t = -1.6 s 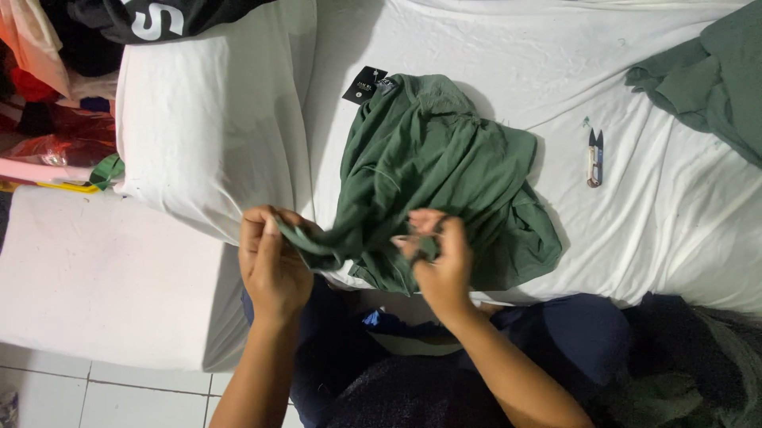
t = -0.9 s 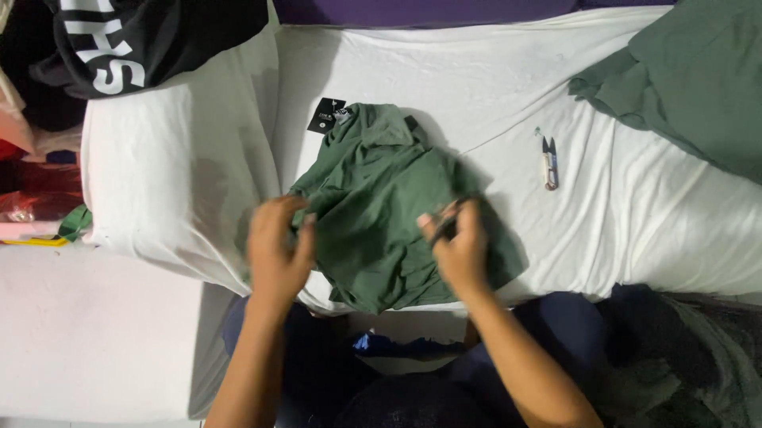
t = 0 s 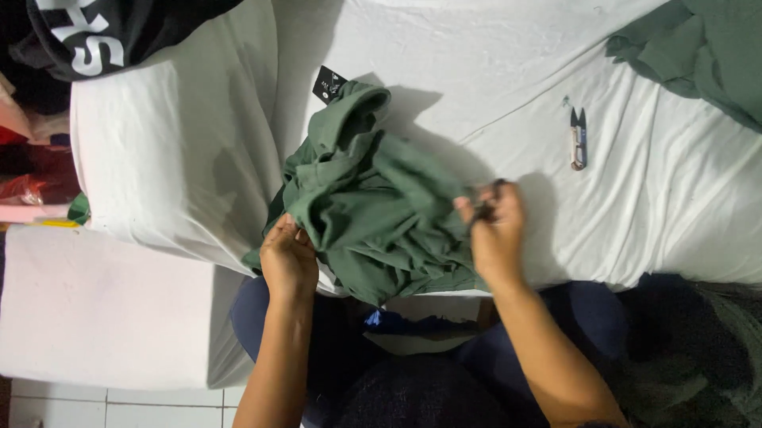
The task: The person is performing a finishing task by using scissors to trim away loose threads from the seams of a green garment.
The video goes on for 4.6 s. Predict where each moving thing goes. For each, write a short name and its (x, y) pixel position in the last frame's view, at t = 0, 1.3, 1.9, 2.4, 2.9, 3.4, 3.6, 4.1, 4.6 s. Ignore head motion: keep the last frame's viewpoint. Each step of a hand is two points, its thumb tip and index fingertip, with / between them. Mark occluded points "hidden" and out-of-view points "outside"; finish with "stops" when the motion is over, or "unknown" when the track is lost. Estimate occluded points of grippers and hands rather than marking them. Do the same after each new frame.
black-handled scissors: (481, 204) (452, 213) (505, 171) (465, 205) (536, 160) (481, 187) (450, 204) (512, 197) (516, 183)
left hand: (294, 222)/(302, 215) (317, 222)/(323, 220) (289, 208)/(316, 200) (333, 214)/(337, 197) (311, 193)/(316, 187) (402, 215)/(394, 211) (388, 213)/(397, 211) (355, 208)/(369, 189) (355, 191)/(369, 191)
right hand: (456, 202)/(478, 190) (435, 212)/(456, 208) (460, 166)/(478, 170) (434, 199)/(453, 192) (491, 157)/(528, 152) (442, 177)/(481, 169) (430, 209)/(457, 199) (480, 193)/(504, 194) (468, 196)/(485, 187)

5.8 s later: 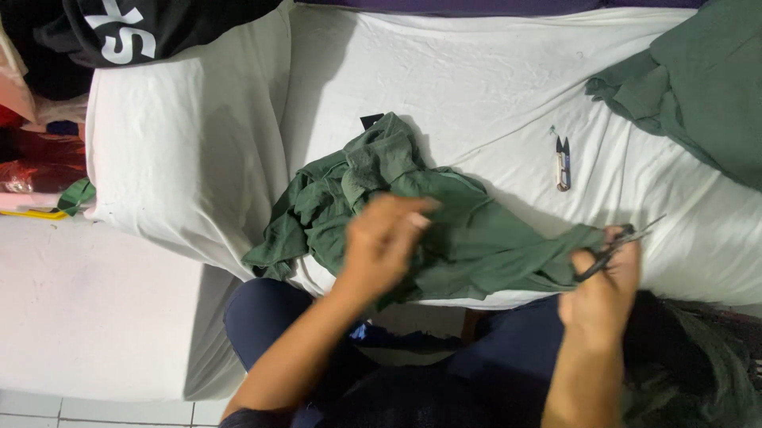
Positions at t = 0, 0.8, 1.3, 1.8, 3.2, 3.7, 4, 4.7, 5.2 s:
green polo shirt with black tag: (435, 232) (394, 205) (422, 128) (445, 49) (415, 169) (419, 162) (421, 155) (430, 155) (523, 245)
black-handled scissors: (617, 244) (531, 143) outside hidden (473, 291) (445, 253) (502, 255) (482, 248) (486, 216)
left hand: (412, 216)/(428, 210) (281, 121)/(289, 121) (279, 60)/(278, 68) (317, 29)/(334, 15) (352, 276)/(351, 275) (371, 276)/(381, 257) (352, 256)/(360, 249) (362, 226)/(390, 170) (418, 307)/(411, 279)
right hand: (572, 252)/(602, 234) (510, 159)/(534, 144) (618, 23)/outside unknown

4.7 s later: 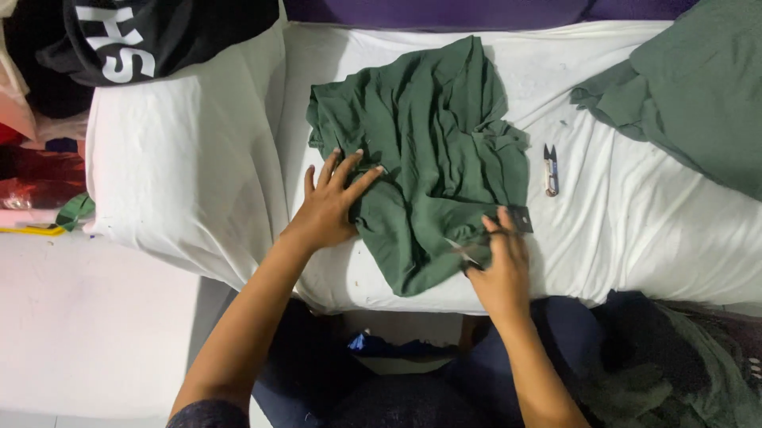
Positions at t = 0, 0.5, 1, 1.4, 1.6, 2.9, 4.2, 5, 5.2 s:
green polo shirt with black tag: (419, 160) (509, 243) (435, 113) (404, 117) (402, 117) (414, 142) (418, 131) (414, 138) (414, 137)
black-handled scissors: (473, 250) (476, 219) (478, 189) (481, 165) (527, 131) (521, 198) (413, 198) (433, 251) (429, 213)
left hand: (355, 231)/(381, 176) (409, 305)/(401, 278) (354, 49)/outside (357, 199)/(348, 189) (324, 162)/(330, 177) (334, 203)/(317, 172) (406, 226)/(399, 158) (372, 213)/(345, 145) (369, 216)/(352, 152)
right hand: (473, 262)/(486, 221) (567, 215)/(604, 196) (532, 30)/outside (472, 169)/(492, 156) (504, 129)/(523, 126) (495, 205)/(525, 196) (413, 200)/(419, 191) (427, 277)/(428, 261) (419, 231)/(435, 221)

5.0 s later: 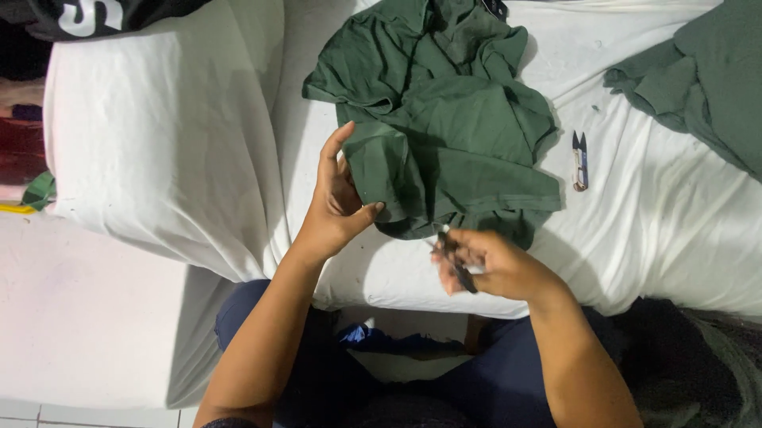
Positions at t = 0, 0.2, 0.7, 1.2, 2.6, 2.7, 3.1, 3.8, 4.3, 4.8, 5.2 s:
green polo shirt with black tag: (435, 119) (436, 118) (437, 116) (434, 133) (436, 124) (443, 123) (450, 125) (452, 142) (449, 156) (450, 164) (432, 149)
black-handled scissors: (450, 253) (446, 208) (412, 211) (498, 188) (510, 191) (545, 184) (642, 168) (458, 209) (495, 260) (460, 231) (481, 207)
left hand: (381, 205)/(353, 125) (378, 209)/(361, 134) (394, 215)/(381, 152) (292, 169)/(274, 130) (359, 184)/(337, 133) (376, 218)/(362, 159) (353, 204)/(370, 183) (365, 206)/(369, 184) (358, 268)/(358, 259) (369, 221)/(356, 211) (293, 147)/(292, 151)
right hand: (443, 283)/(443, 264) (434, 229)/(454, 218) (417, 199)/(421, 202) (481, 208)/(510, 184) (479, 192)/(502, 179) (511, 177)/(539, 171) (598, 169)/(629, 165) (478, 213)/(481, 191) (491, 270)/(495, 248) (459, 238)/(468, 220) (465, 222)/(487, 197)

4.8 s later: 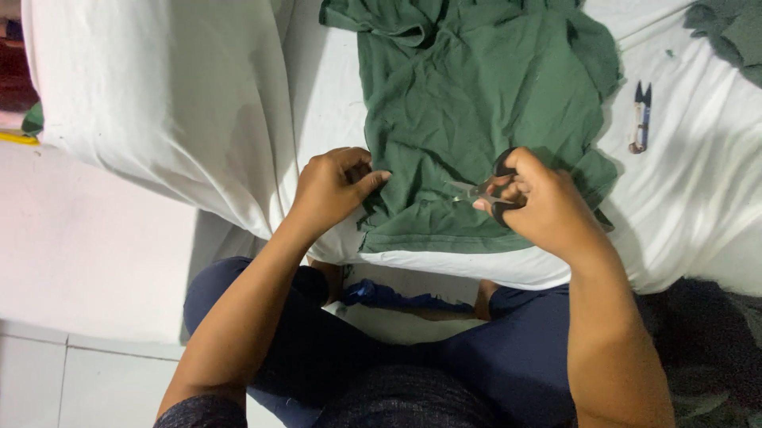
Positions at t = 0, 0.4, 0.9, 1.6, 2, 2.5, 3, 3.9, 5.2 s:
green polo shirt with black tag: (482, 113) (462, 94) (468, 92) (473, 96) (475, 89) (475, 93) (480, 89) (478, 86) (459, 92)
black-handled scissors: (486, 193) (515, 165) (579, 143) (578, 139) (593, 129) (608, 129) (621, 118) (553, 155) (466, 171)
left hand: (384, 175)/(370, 163) (302, 84)/(300, 90) (347, 107)/(340, 96) (434, 155)/(435, 137) (452, 130)/(453, 135) (454, 248)/(438, 238) (461, 130)/(457, 133) (498, 238)/(493, 185) (384, 142)/(399, 140)
right hand: (484, 201)/(497, 181) (493, 182)/(523, 155) (550, 160)/(584, 150) (570, 157)/(590, 142) (584, 147)/(606, 134) (582, 142)/(607, 129) (595, 134)/(619, 124) (519, 157)/(551, 145) (444, 195)/(463, 156)

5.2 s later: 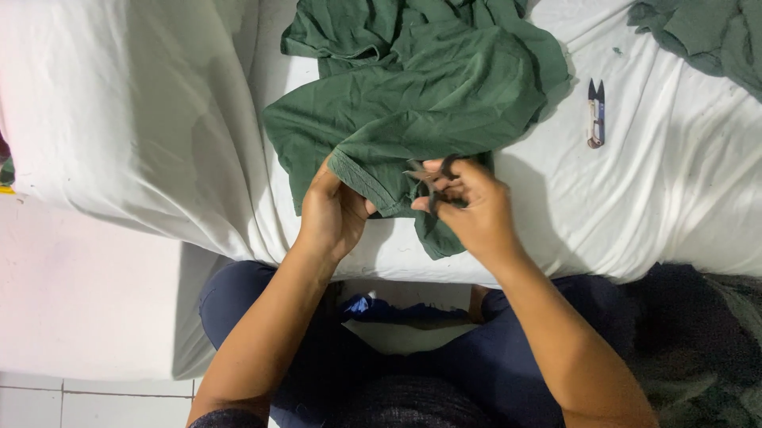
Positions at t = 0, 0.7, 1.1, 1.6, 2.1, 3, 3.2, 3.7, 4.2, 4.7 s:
green polo shirt with black tag: (414, 107) (413, 101) stops
black-handled scissors: (431, 181) (418, 179) (435, 166) (443, 175) (424, 190) (426, 192) (426, 190) (434, 182) (453, 181) (440, 184)
left hand: (350, 160)/(362, 157) (368, 177)/(353, 133) (396, 189)/(351, 133) (377, 172)/(343, 135) (374, 173)/(353, 142) (379, 180)/(357, 144) (379, 179)/(356, 144) (377, 177)/(358, 145) (379, 178)/(368, 158) (381, 182)/(371, 156)
right hand: (413, 205)/(427, 167) (408, 194)/(424, 173) (418, 185)/(434, 170) (437, 195)/(465, 175) (435, 210)/(458, 188) (430, 206)/(456, 193) (436, 201)/(456, 193) (435, 208)/(457, 186) (430, 199)/(448, 177) (450, 214)/(463, 191)

